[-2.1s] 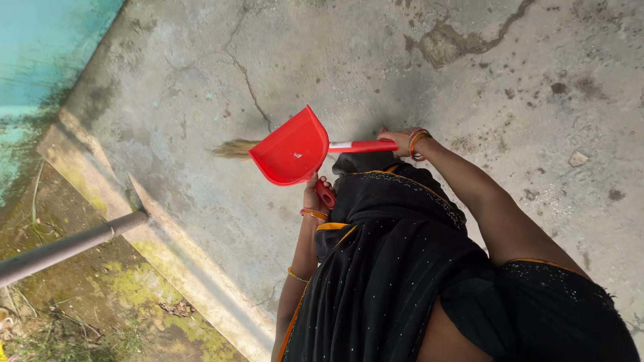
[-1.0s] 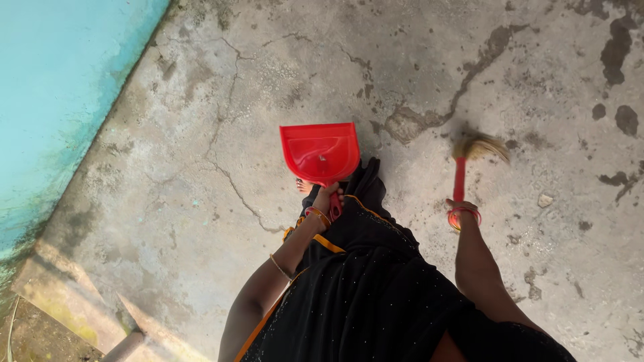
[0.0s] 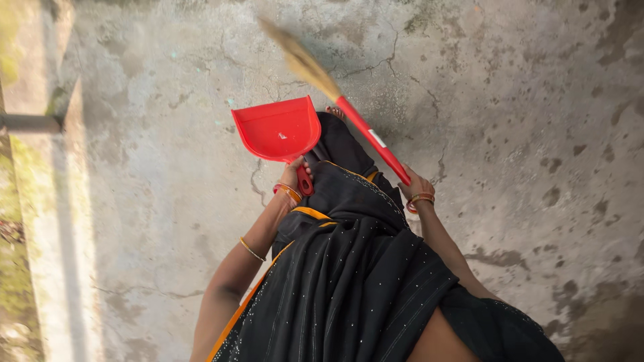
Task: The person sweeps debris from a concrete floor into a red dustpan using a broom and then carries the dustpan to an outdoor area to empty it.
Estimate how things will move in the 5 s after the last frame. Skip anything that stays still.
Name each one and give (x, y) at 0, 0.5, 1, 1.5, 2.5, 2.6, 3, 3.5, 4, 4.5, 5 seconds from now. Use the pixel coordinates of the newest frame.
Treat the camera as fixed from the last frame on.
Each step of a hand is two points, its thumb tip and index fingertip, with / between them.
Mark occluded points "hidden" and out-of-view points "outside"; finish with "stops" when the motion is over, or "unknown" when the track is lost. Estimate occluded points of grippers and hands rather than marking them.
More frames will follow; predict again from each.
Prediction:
red plastic dustpan: (280, 133) (268, 83) (261, 169) (274, 201) (291, 137) (286, 143) (325, 143) (380, 178) (405, 175) (445, 181) (468, 261)
grass broom with red handle: (344, 105) (460, 71) (231, 42) (193, 174) (216, 149) (174, 143) (123, 167) (337, 167) (352, 188) (234, 254) (383, 308)
left hand: (301, 157)/(304, 163) (301, 98)/(302, 102) (283, 150)/(288, 151) (274, 172)/(278, 170) (272, 119)/(269, 110) (269, 120)/(265, 110) (301, 138)/(295, 127) (354, 166)/(350, 160) (380, 165)/(375, 160) (421, 180)/(412, 175) (443, 246)/(439, 240)
right hand: (399, 185)/(404, 163) (453, 102)/(458, 106) (275, 46)/(277, 42) (240, 106)/(216, 114) (195, 94)/(198, 107) (167, 95)/(165, 99) (175, 139)/(172, 142) (311, 153)/(322, 160) (296, 173)/(305, 179) (265, 261)/(260, 260) (379, 251)/(373, 268)

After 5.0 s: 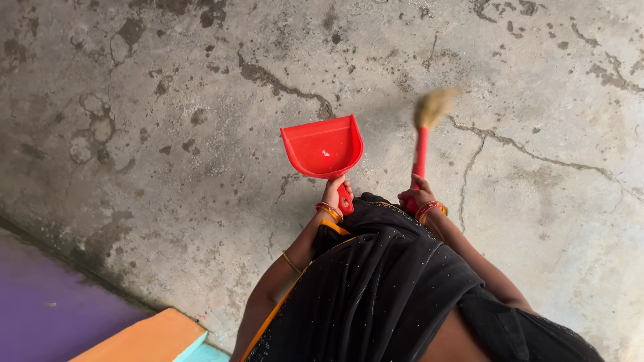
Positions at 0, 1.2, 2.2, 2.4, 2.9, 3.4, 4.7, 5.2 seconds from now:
red plastic dustpan: (324, 151) (318, 78) (316, 53) (335, 27) (343, 20) outside (434, 5) (433, 15)
grass broom with red handle: (423, 135) (511, 139) (387, 63) (480, 71) (527, 16) (334, 17) (437, 75) (575, 134)
left hand: (342, 174)/(342, 179) (332, 97)/(331, 106) (328, 73)/(329, 80) (345, 49)/(343, 56) (359, 38)/(358, 46) outside/(324, 7) (420, 26)/(415, 29) (433, 35)/(430, 40)
right hand: (402, 193)/(413, 173) (473, 155)/(481, 153) (418, 109)/(414, 105) (473, 114)/(474, 111) (484, 71)/(486, 73) (374, 34)/(369, 36) (436, 125)/(436, 121) (521, 140)/(533, 148)

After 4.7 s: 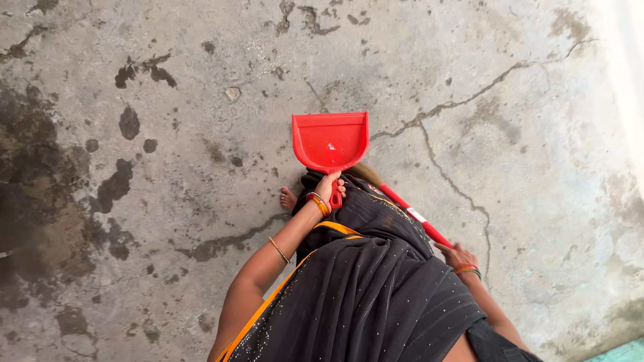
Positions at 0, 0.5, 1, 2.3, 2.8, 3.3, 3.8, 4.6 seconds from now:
red plastic dustpan: (330, 144) (338, 153) (329, 152) (303, 152) (248, 146) (229, 131) (254, 68) (275, 27)
grass broom with red handle: (387, 191) (527, 143) (451, 156) (455, 141) (345, 57) (269, 144) (318, 24) outside
left hand: (339, 172)/(336, 176) (355, 168)/(356, 173) (347, 169)/(350, 174) (317, 157)/(324, 159) (262, 148)/(273, 151) (244, 141)/(252, 142) (267, 78)/(277, 84) (290, 39)/(300, 41)
right hand: (438, 248)/(430, 238) (491, 176)/(503, 172) (436, 165)/(434, 171) (453, 128)/(452, 134) (356, 103)/(358, 107) (286, 154)/(289, 154) (359, 47)/(360, 42) (346, 30)/(331, 14)

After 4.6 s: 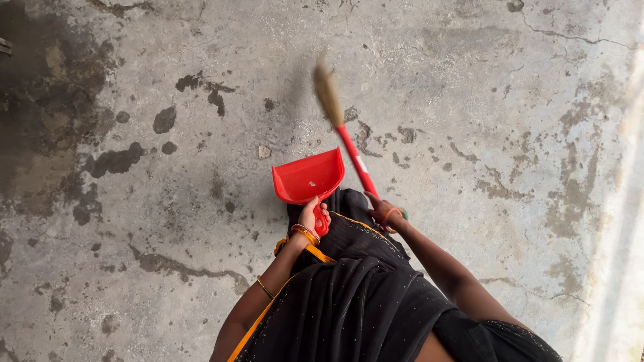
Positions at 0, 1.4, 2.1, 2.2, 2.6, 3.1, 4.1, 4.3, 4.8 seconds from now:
red plastic dustpan: (310, 180) (288, 90) (300, 41) (313, 33) (377, 20) (428, 13) outside (513, 2) outside
grass broom with red handle: (343, 132) (378, 52) (323, 80) (342, 62) (482, 83) (436, 49) (563, 108) (520, 127) (619, 67)
left hand: (315, 196)/(322, 203) (292, 104)/(296, 112) (306, 54)/(310, 62) (319, 46)/(323, 56) (377, 37)/(378, 47) (429, 27)/(427, 35) outside/(485, 3) (495, 7)/(488, 12) outside/(534, 4)
right hand: (366, 212)/(364, 189) (370, 125)/(376, 115) (364, 97)/(358, 97) (380, 100)/(379, 93) (461, 114)/(465, 113) (429, 102)/(432, 96) (495, 113)/(505, 123) (483, 113)/(479, 118) (586, 80)/(587, 90)

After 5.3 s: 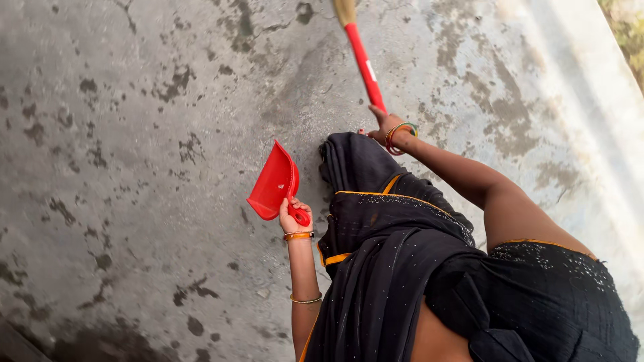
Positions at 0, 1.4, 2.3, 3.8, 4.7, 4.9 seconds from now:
red plastic dustpan: (276, 185) (412, 218) (505, 211) (392, 302) (295, 330) (290, 327)
grass broom with red handle: (352, 32) (503, 138) outside (395, 167) (280, 192) (246, 258)
left hand: (284, 198)/(289, 196) (429, 225)/(432, 227) (522, 215)/(531, 218) (407, 299)/(413, 299) (313, 328)/(314, 323) (304, 327)/(306, 324)
right hand: (369, 137)/(371, 105) (550, 204)/(544, 185) outside (450, 170)/(435, 161) (311, 229)/(307, 219) (296, 267)/(281, 261)

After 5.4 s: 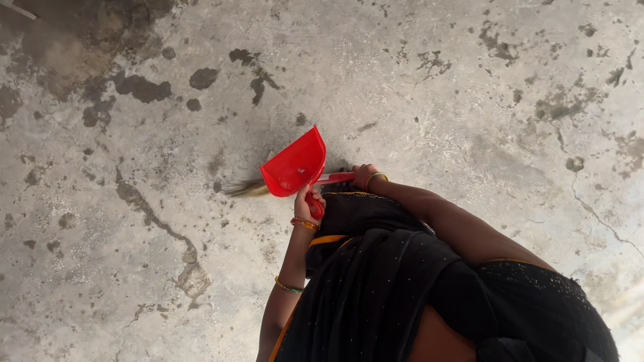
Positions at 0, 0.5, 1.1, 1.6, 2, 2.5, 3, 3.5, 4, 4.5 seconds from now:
red plastic dustpan: (297, 166) (289, 117) (286, 4) outside outside (168, 24) outside (158, 29) (139, 104) (79, 124)
grass broom with red handle: (321, 179) (347, 75) outside (287, 3) (214, 44) (204, 20) outside (173, 8) (91, 74) (76, 84)
left hand: (306, 185)/(309, 188) (295, 133)/(298, 137) (297, 26)/(299, 31) outside outside (183, 17)/(190, 14) outside (167, 15)/(170, 6) (149, 86)/(152, 77) (94, 104)/(95, 100)
right hand: (350, 182)/(355, 172) (389, 130)/(380, 120) (391, 33)/(392, 27) (301, 12)/(297, 16) (259, 2)/(263, 8) outside outside outside outside/(105, 8) (99, 42)/(95, 52)

